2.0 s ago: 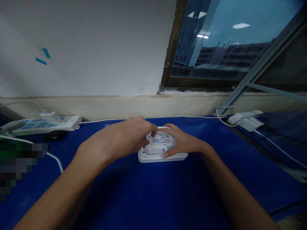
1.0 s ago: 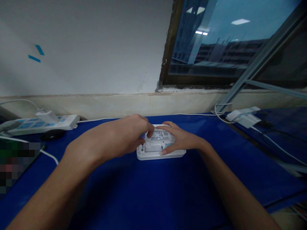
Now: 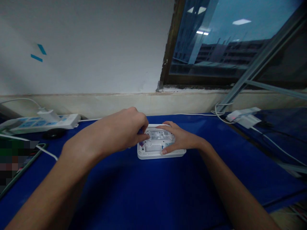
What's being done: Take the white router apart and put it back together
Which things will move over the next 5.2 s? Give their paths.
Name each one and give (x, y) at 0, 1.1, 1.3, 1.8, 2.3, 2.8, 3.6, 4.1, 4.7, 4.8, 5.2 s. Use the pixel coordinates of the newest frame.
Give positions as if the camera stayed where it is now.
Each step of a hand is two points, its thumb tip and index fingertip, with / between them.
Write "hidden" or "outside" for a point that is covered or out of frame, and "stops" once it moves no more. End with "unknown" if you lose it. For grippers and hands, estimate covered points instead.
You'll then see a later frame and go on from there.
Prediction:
purple-handled screwdriver: (141, 140) (143, 138) (143, 141) (142, 138) (142, 137) (143, 136) (141, 141) (142, 138) (148, 141) (148, 140) (148, 137)
left hand: (146, 137)/(141, 139) (143, 137)/(149, 135) (150, 136)/(141, 137) (144, 137)/(147, 139) (139, 135)/(150, 135) (146, 139)/(150, 134) (146, 138)/(137, 138) (145, 137)/(145, 136) (157, 136)/(151, 125) (159, 129)/(149, 122) (142, 114)/(132, 113)
right hand: (164, 155)/(156, 129) (164, 155)/(156, 129) (164, 155)/(156, 128) (164, 155)/(155, 129) (165, 155)/(156, 129) (165, 155)/(155, 129) (165, 155)/(156, 129) (165, 155)/(156, 129) (142, 152)/(145, 149) (141, 149)/(141, 147) (142, 147)/(140, 140)

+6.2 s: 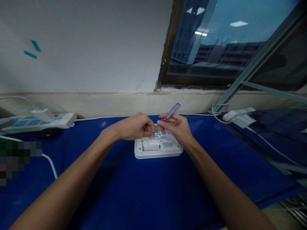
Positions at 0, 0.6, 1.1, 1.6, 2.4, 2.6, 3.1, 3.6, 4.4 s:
white router: (158, 142) (158, 142) (158, 142) (159, 143) (150, 148) stops
purple-handled screwdriver: (169, 116) (200, 117) (204, 120) (197, 120) (168, 123) (165, 124) stops
left hand: (154, 136)/(153, 137) (181, 136)/(183, 140) (187, 143)/(188, 141) (169, 155)/(167, 128) (152, 163)/(158, 133) (145, 163)/(156, 134) stops
right hand: (159, 124)/(159, 117) (194, 122)/(193, 120) (199, 114)/(198, 117) (190, 114)/(189, 117) (159, 123)/(162, 115) (157, 121)/(160, 122) (163, 122)/(154, 114) (165, 125)/(157, 113) (164, 123)/(159, 117)

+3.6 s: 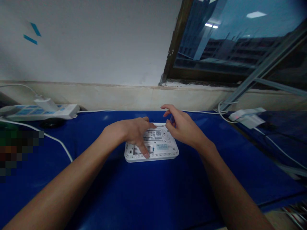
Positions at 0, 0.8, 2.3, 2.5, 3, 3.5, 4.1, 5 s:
right hand: (168, 121)/(161, 108) (169, 118)/(163, 112) (167, 120)/(168, 116) (170, 123)/(164, 113) (172, 123)/(166, 104) (167, 121)/(165, 113) (170, 123)/(166, 110) (167, 122)/(166, 113)

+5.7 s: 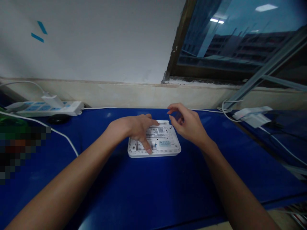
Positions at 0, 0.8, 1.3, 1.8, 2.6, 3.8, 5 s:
purple-handled screwdriver: (176, 118) (176, 117) (178, 118) (178, 117) (178, 117) (180, 116) (182, 115)
right hand: (172, 118)/(168, 110) (173, 119)/(170, 111) (175, 122)/(170, 111) (172, 120)/(170, 110) (171, 120)/(168, 108) (177, 121)/(170, 105) (177, 119)/(175, 101)

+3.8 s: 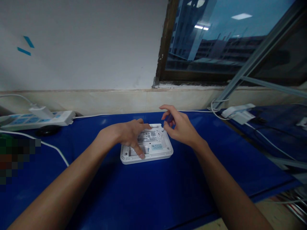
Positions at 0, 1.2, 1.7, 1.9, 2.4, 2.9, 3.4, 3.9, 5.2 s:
right hand: (167, 125)/(159, 109) (167, 122)/(163, 105) (160, 120)/(164, 118) (165, 120)/(158, 109) (162, 122)/(157, 112) (163, 124)/(157, 111) (162, 122)/(157, 113) (162, 123)/(158, 113) (164, 125)/(159, 112)

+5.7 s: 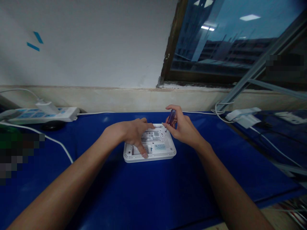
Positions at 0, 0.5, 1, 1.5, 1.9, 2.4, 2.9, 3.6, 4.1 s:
white router: (150, 143) (150, 144) (151, 143) (151, 143) (151, 143) (151, 143) (144, 136) stops
purple-handled screwdriver: (171, 119) (175, 117) (180, 113) (197, 111) (200, 116) (194, 115) (179, 119) (167, 130) (166, 131)
left hand: (147, 158)/(155, 128) (146, 158)/(155, 128) (167, 140)/(164, 131) (175, 134)/(177, 136) (177, 135)/(181, 138) (178, 139)/(176, 125) (149, 151)/(155, 121) stops
right hand: (166, 125)/(165, 109) (168, 120)/(172, 103) (169, 116)/(181, 99) (189, 114)/(195, 100) (194, 117)/(199, 105) (187, 117)/(194, 103) (170, 122)/(180, 112) (158, 121)/(164, 128) (159, 126)/(154, 113)

